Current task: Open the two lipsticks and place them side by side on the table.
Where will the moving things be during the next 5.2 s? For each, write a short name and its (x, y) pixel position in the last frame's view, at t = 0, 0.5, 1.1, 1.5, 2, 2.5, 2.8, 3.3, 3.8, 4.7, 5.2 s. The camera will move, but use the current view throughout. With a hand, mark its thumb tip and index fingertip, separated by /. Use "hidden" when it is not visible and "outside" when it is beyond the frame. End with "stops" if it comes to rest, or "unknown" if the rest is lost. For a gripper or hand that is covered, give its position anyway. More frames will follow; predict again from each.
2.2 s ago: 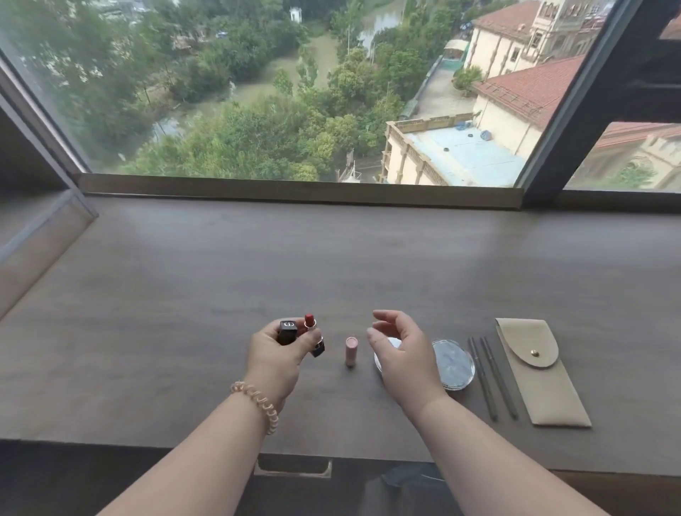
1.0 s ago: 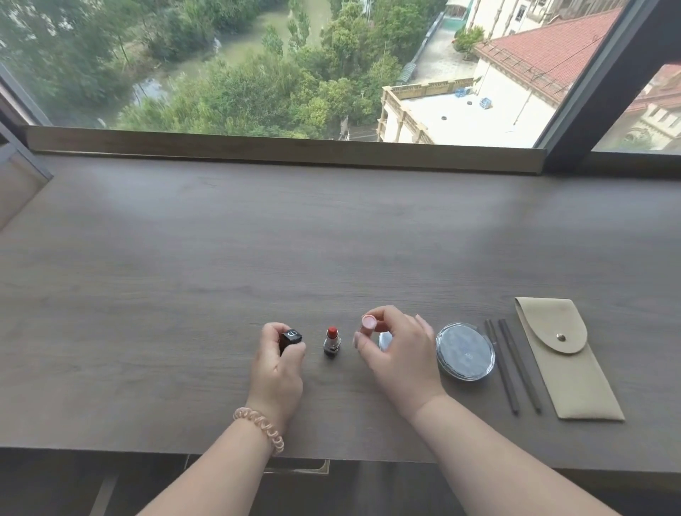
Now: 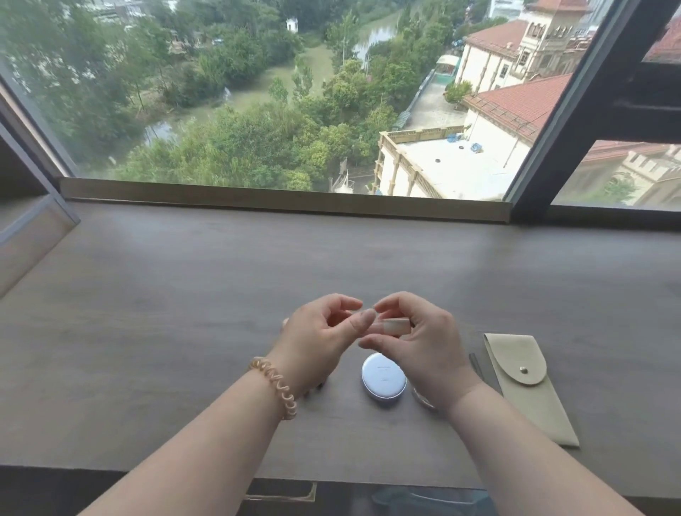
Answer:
pink lip gloss tube: (370, 323) (379, 281) (395, 281) (370, 284) (385, 295) (365, 302) (363, 316) (378, 333) (326, 341) (330, 384) (333, 382)
lip gloss applicator cap: (396, 327) (427, 278) (433, 275) (411, 277) (417, 297) (422, 304) (417, 321) (412, 332) (407, 347) (343, 369) (342, 370)
left hand: (377, 313)/(367, 311) (403, 272)/(387, 287) (386, 257)/(410, 287) (376, 267)/(368, 290) (390, 283)/(387, 302) (392, 292)/(382, 305) (391, 306)/(380, 315) (396, 324)/(377, 345) (336, 353)/(327, 344) (338, 384)/(333, 384) (339, 381)/(329, 375)
right hand: (361, 342)/(373, 320) (419, 239)/(408, 292) (422, 250)/(432, 281) (392, 282)/(398, 273) (394, 276)/(397, 305) (389, 305)/(395, 293) (389, 309)/(394, 313) (393, 326)/(394, 316) (397, 342)/(400, 343) (339, 372)/(340, 367) (337, 372)/(338, 367)

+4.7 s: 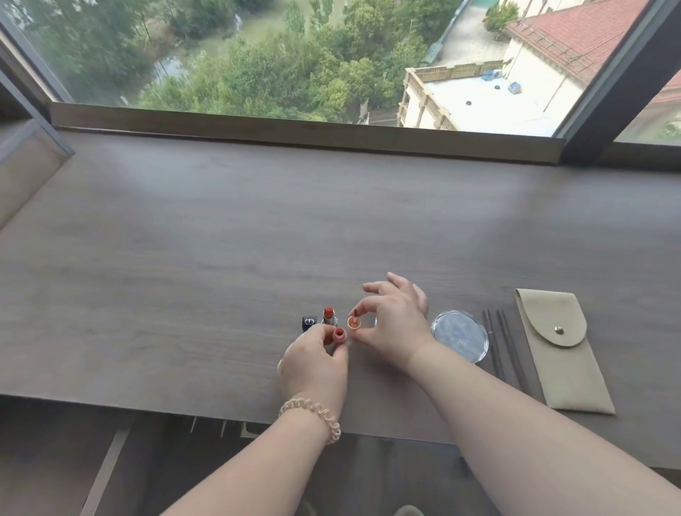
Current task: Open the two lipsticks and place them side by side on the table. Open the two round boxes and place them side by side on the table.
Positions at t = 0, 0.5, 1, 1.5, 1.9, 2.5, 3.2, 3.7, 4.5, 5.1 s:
matte silver round compact: hidden hidden hidden (400, 329) (429, 307) (508, 321) (482, 318) (487, 329) (423, 349) (402, 349)
left hand: (347, 336)/(343, 336) (349, 332)/(339, 326) (354, 333)/(339, 327) (368, 344)/(343, 313) (432, 339)/(399, 284) (535, 355)/(477, 281) (485, 325)/(466, 289) (468, 348)/(470, 307) (412, 368)/(414, 344) (392, 365)/(379, 344)
right hand: (350, 323)/(351, 318) (347, 323)/(349, 318) (352, 329)/(349, 301) (395, 358)/(398, 304) (418, 334)/(424, 284) (510, 340)/(461, 284) (485, 301)/(454, 264) (498, 273)/(470, 278) (432, 304)/(434, 291) (452, 356)/(457, 307)

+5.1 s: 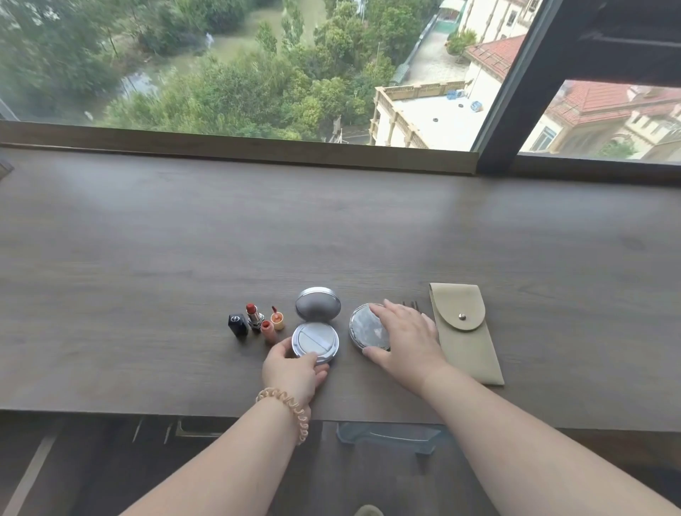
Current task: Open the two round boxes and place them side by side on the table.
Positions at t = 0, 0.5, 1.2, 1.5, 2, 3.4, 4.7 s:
shiny clear-lidded round compact: (371, 328) (371, 328) (401, 335) (433, 340) (392, 343) (372, 346) (374, 336)
left hand: (313, 354)/(303, 336) (312, 352)/(289, 350) (404, 333)/(382, 297) (424, 338)/(402, 287) (386, 348)/(375, 286) (370, 350)/(350, 361) (363, 338)/(349, 359)
right hand: (363, 342)/(369, 299) (361, 347)/(371, 299) (394, 339)/(384, 309) (413, 340)/(398, 305) (382, 340)/(371, 301) (370, 310)/(374, 310) (364, 285)/(372, 296)

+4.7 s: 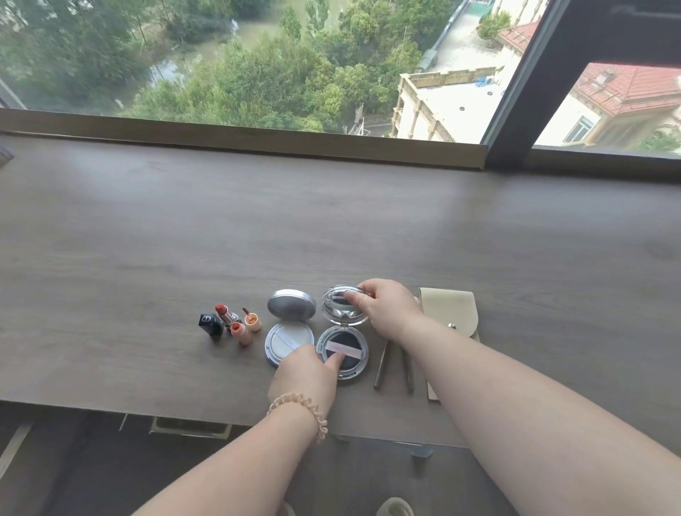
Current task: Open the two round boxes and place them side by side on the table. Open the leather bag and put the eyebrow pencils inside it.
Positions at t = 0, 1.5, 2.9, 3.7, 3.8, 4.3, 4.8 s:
shiny clear-lidded round compact: (343, 348) (354, 338) stops
brown eyebrow pencil: (382, 365) (458, 306) outside (403, 339) (401, 337) (411, 364) (411, 364)
brown eyebrow pencil: (408, 369) (408, 369) (408, 369) (408, 369) (408, 369) (408, 369) (417, 381)
left hand: (338, 346)/(321, 368) (433, 305)/(434, 301) (360, 319)/(353, 356) (378, 341)/(379, 347) (378, 339)/(377, 342) (390, 344)/(380, 340) (382, 321)/(373, 315)
right hand: (343, 289)/(352, 301) (474, 306)/(477, 301) outside (381, 377)/(386, 332) (378, 376)/(384, 331) (428, 375)/(412, 375) (426, 352)/(418, 367)

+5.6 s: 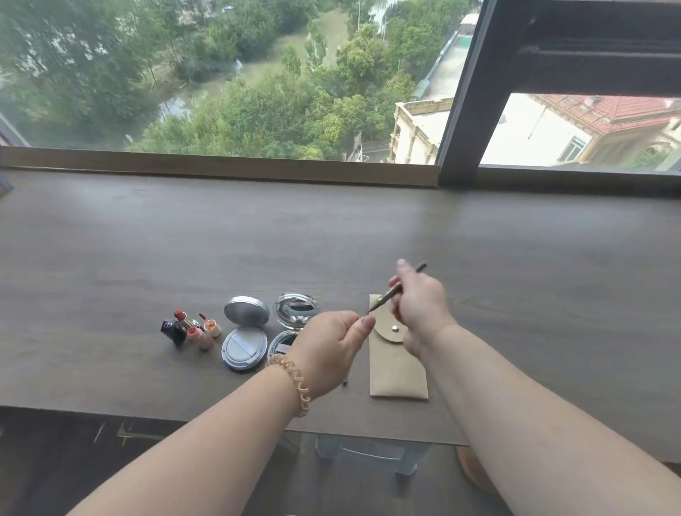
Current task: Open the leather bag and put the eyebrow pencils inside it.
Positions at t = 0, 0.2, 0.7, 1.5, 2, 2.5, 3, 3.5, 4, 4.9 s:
brown eyebrow pencil: (396, 289) (504, 264) (344, 333) (334, 336) (344, 333) stops
beige leather pouch: (397, 351) (397, 351) (397, 351) (397, 351) (391, 346) (396, 343) (399, 340) (412, 314) (405, 322) (390, 358)
bunch of makeup brushes: hidden hidden hidden hidden hidden hidden hidden hidden (421, 277) (407, 314)
left hand: (372, 316)/(352, 347) (321, 343)/(295, 371) (328, 359)/(325, 346) (335, 358)/(326, 352) (355, 344)/(347, 334) (392, 378)/(398, 365) (396, 353)/(372, 330) (420, 311)/(411, 309) (414, 324)/(412, 311) (390, 359)/(400, 337)
right hand: (408, 260)/(400, 280) (515, 242)/(496, 259) (332, 380)/(346, 348) (331, 395)/(346, 363) (395, 358)/(403, 330) (397, 333)/(401, 334) (395, 332)/(395, 319) (422, 289)/(422, 297) (447, 221)/(447, 238) (386, 293)/(424, 309)

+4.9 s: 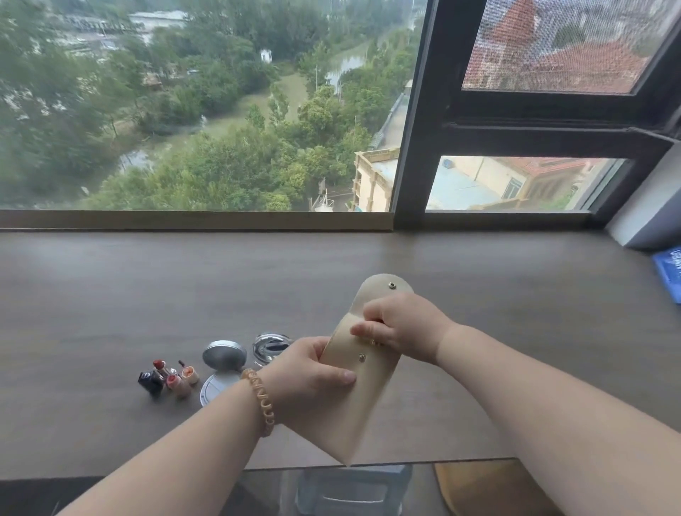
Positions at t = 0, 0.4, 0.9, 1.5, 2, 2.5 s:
beige leather pouch: (356, 378) (359, 383) (368, 392) (381, 399) (379, 411) (361, 385)
bunch of makeup brushes: (368, 339) (377, 332) (386, 331) (383, 345) (375, 366) (361, 348)
left hand: (357, 379)/(364, 361) (367, 397)/(372, 372) (378, 396)/(378, 377) (387, 404)/(372, 392) (377, 423)/(359, 404) (362, 391)/(338, 369)
right hand: (350, 323)/(382, 334) (342, 303)/(368, 317) (369, 285)/(390, 306) (400, 355)/(391, 339) (377, 359)/(382, 357) (358, 389)/(367, 344)

